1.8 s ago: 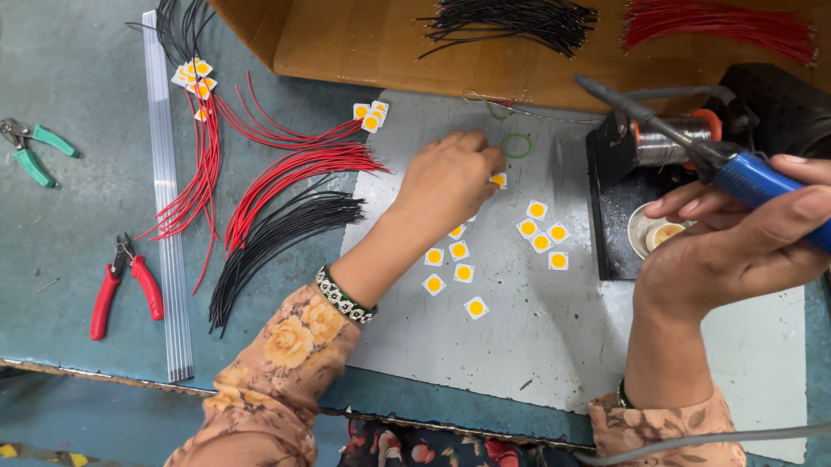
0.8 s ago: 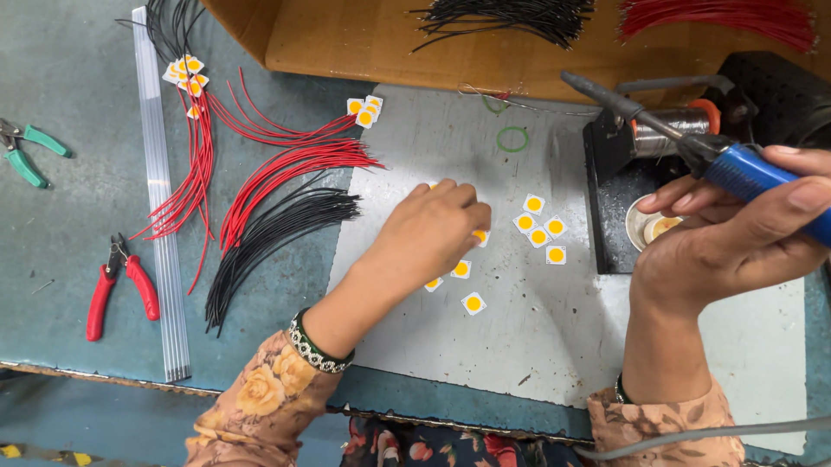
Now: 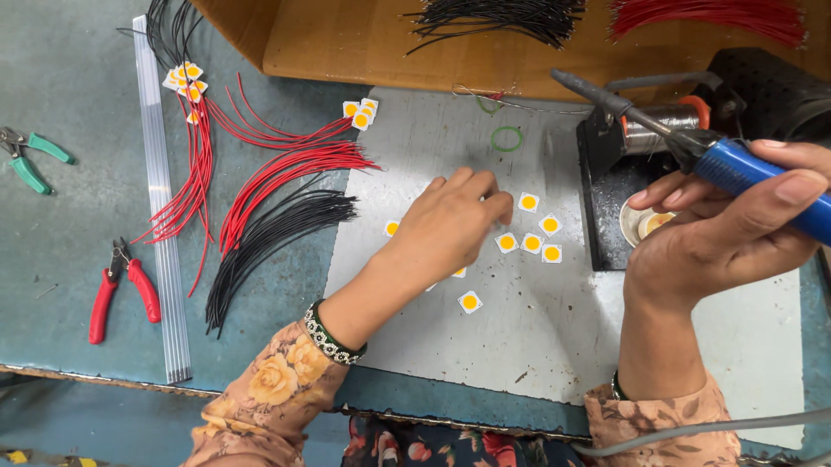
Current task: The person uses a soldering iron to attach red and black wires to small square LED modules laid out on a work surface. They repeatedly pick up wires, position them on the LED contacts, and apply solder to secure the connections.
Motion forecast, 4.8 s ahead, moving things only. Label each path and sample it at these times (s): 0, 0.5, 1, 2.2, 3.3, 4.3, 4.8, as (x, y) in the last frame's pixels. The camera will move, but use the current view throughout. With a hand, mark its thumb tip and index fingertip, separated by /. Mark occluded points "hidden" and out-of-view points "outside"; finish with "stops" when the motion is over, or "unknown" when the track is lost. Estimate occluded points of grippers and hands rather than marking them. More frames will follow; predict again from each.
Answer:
blue soldering iron: (725, 163) (722, 162) (726, 161) (726, 157) (733, 152) (713, 146) (715, 150)
square yellow LED module: (506, 243) (498, 250) (493, 267) hidden hidden (487, 261) (487, 261)
square yellow LED module: (531, 243) (531, 243) (531, 243) (517, 280) hidden (500, 287) (500, 287)
square yellow LED module: (552, 253) (552, 253) (552, 253) (552, 253) (563, 261) (414, 305) (405, 278)
left hand: (480, 229)/(498, 222) (489, 253)/(503, 245) (489, 278)/(496, 260) (497, 274)/(524, 275) (555, 262)/(565, 258) (413, 322)/(412, 304) (418, 231)/(410, 226)
right hand: (788, 199)/(738, 169) (787, 197)/(738, 165) (791, 193)/(746, 159) (789, 186)/(747, 158) (795, 181)/(744, 156) (777, 181)/(725, 149) (780, 173)/(739, 150)

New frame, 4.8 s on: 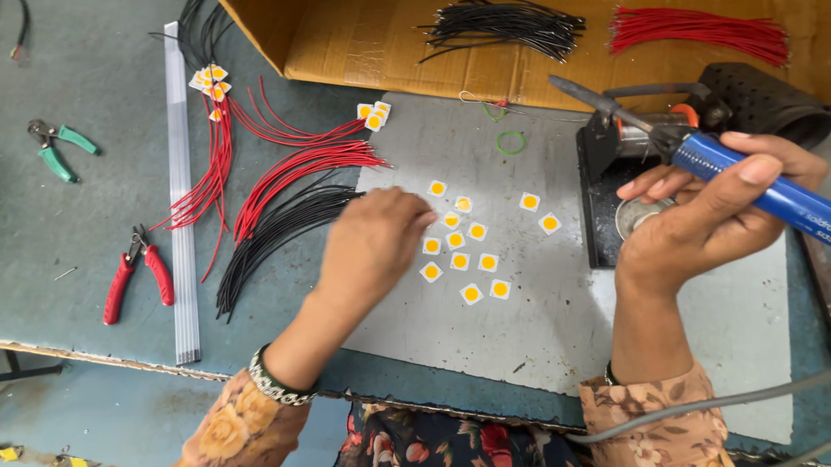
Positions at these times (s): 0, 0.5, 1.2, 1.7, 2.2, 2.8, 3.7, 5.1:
blue soldering iron: (701, 154) (722, 152) (716, 152) (704, 153) (712, 148) (717, 145) (693, 144) (715, 188)
square yellow LED module: (412, 272) (406, 246) stops
square yellow LED module: (549, 223) (559, 224) (477, 273) (419, 309) (424, 299) stops
left hand: (429, 224)/(421, 219) (537, 218)/(551, 213) (503, 339)/(516, 329) (411, 302)/(420, 298) (526, 213)/(521, 192) (520, 210)/(528, 204) (340, 133)/(330, 121) (473, 211)/(474, 206)
right hand: (756, 173)/(722, 156) (770, 164)/(734, 154) (769, 166)/(733, 152) (748, 175)/(712, 159) (765, 160)/(730, 150) (765, 160)/(733, 151) (732, 175)/(691, 163) (785, 210)/(752, 188)

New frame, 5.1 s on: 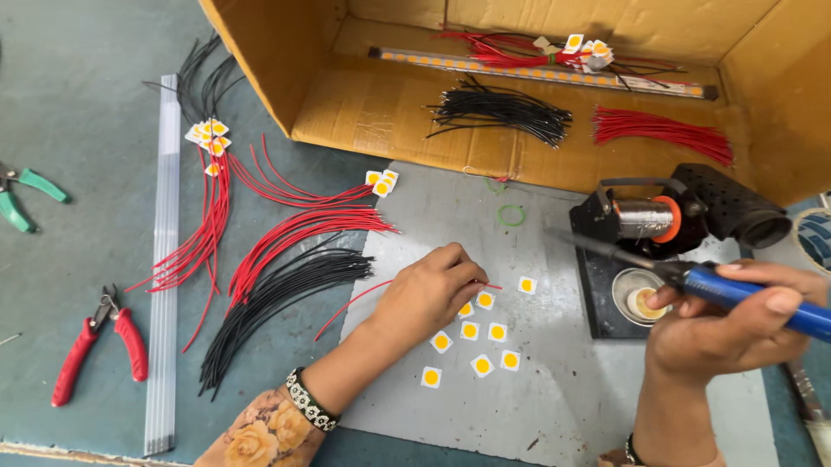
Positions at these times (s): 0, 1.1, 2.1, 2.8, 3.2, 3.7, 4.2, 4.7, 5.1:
blue soldering iron: (712, 284) (667, 314) (634, 314) (620, 310) (614, 309) (605, 312) (607, 313) (618, 309) (610, 309)
single red wire: (383, 284) (403, 277) (413, 283) stops
left hand: (481, 287)/(481, 282) (498, 288)/(489, 283) (498, 291)/(487, 287) (494, 287)/(487, 287) stops
right hand: (782, 309)/(732, 284) (696, 318)/(677, 300) (643, 316)/(640, 292) (618, 308)/(626, 290) (608, 305)/(619, 288) (596, 313)/(616, 289) (598, 313)/(612, 289) (619, 317)/(632, 287) (605, 310)/(618, 287)

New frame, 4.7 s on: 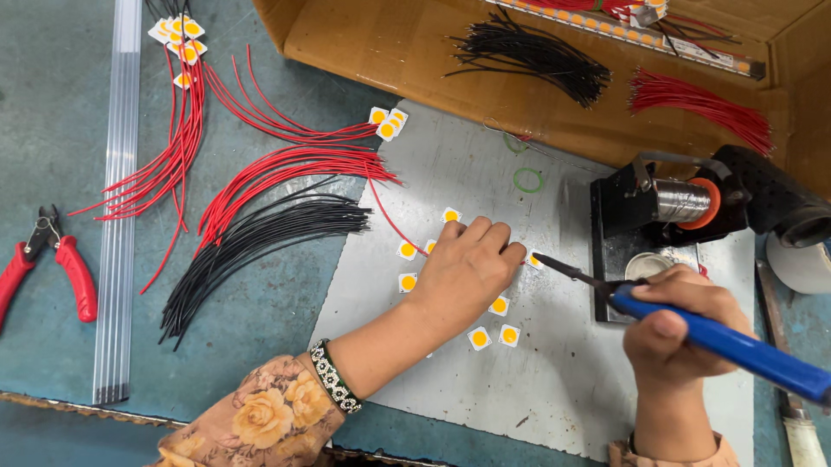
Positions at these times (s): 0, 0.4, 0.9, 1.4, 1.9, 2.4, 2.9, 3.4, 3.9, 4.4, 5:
blue soldering iron: (652, 309) (643, 307) (632, 305) (691, 310) (724, 301) (724, 299) (715, 304) (725, 297) (649, 259) (601, 240) (567, 231)
square yellow LED module: (536, 259) (536, 259) (536, 259) (536, 259) (546, 205) (551, 215) stops
single red wire: (423, 252) (423, 252) (424, 251) (424, 250) (439, 181) (452, 187) stops
single red wire: hidden hidden hidden hidden hidden hidden hidden (388, 198) (346, 231) (344, 246) (345, 240)
left hand: (498, 266)/(504, 260) (498, 265)/(506, 260) (504, 265)/(507, 260) (500, 263)/(506, 258) (520, 193)/(523, 188) (381, 163)/(379, 143) (365, 160)/(357, 160) (445, 189)/(437, 180) (437, 222)/(434, 212) (432, 236)/(435, 227) (427, 235)/(433, 229)
right hand: (659, 319)/(666, 285) (646, 310)/(649, 283) (635, 312)/(649, 287) (736, 337)/(723, 295) (774, 327)/(759, 287) (773, 321)/(752, 287) (752, 324)/(728, 286) (785, 322)/(748, 283) (693, 266)/(664, 240) (611, 234)/(604, 223) (561, 229)/(567, 217)

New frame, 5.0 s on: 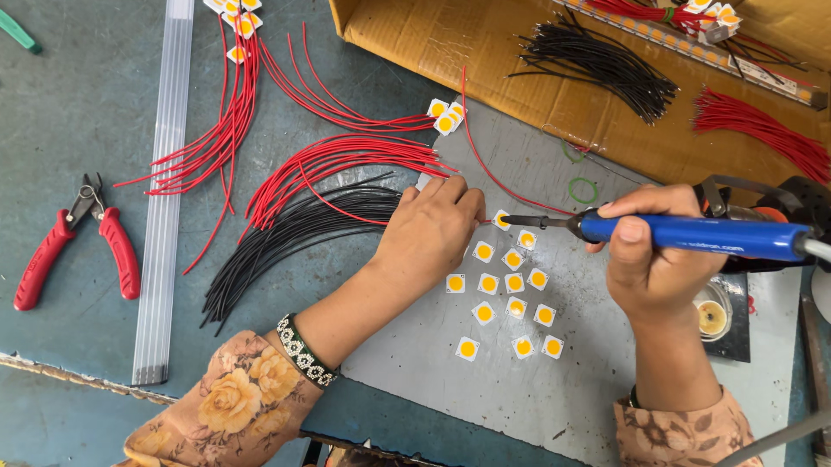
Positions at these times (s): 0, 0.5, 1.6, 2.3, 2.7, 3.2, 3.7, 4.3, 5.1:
blue soldering iron: (623, 230) (613, 234) (599, 236) (590, 234) (596, 236) (635, 235) (810, 296) outside (801, 324)
square yellow LED module: (501, 219) (501, 219) (501, 219) (501, 219) (501, 219) (501, 219) (517, 217) (578, 210) (585, 223)
single red wire: (380, 223) (382, 223) (382, 223) (384, 223) (383, 223) (385, 223) (392, 223) (483, 174) (503, 199)
left hand: (464, 225)/(471, 218) (467, 225)/(472, 219) (464, 228)/(472, 220) (465, 227)/(474, 217) (465, 227)/(475, 216) (464, 228)/(475, 220) (481, 219)/(483, 214) (568, 196)/(571, 182) (397, 133)/(390, 127)
right hand: (624, 227)/(620, 216) (607, 232)/(608, 216) (587, 236)/(592, 218) (581, 236)/(588, 219) (583, 235)/(591, 216) (648, 240)/(664, 215) outside/(796, 317) outside outside/(804, 328)

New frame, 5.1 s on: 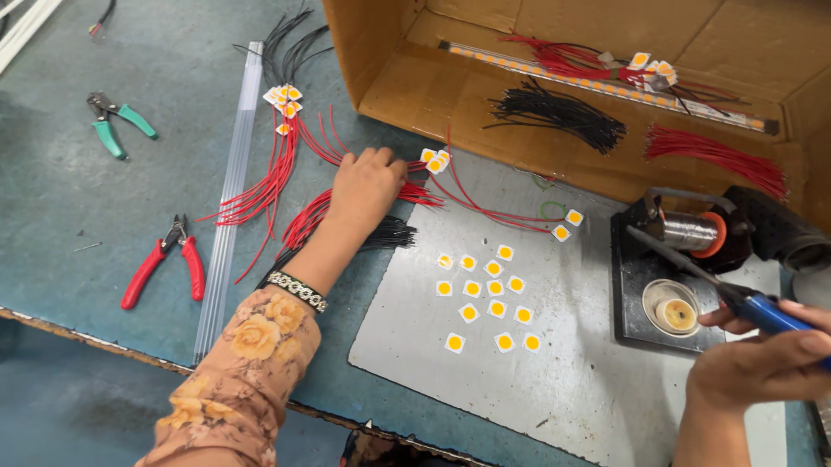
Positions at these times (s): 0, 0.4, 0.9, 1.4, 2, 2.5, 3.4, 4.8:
blue soldering iron: (763, 313) (764, 319) (697, 361) (618, 393) (597, 381) (583, 377) (586, 378) (769, 417)
square yellow LED module: (504, 342) (504, 342) (504, 342) (504, 342) (504, 342) (504, 342) (504, 342) (515, 316)
single red wire: hidden hidden (378, 321) (413, 310) (412, 309) (414, 312) (414, 312) (399, 282)
left hand: (402, 179)/(396, 175) (444, 251)/(446, 238) (458, 344)/(458, 336) (486, 343)/(487, 338) (485, 340)/(484, 334) (473, 345)/(484, 334) (477, 346)/(485, 333) (467, 312)/(482, 301)
right hand: (806, 354)/(774, 319) (810, 353)/(786, 312) (762, 390)/(734, 348) (627, 411)/(636, 368) (592, 386)/(606, 357) (568, 380)/(583, 361) (579, 370)/(588, 352) (793, 466)/(790, 421)

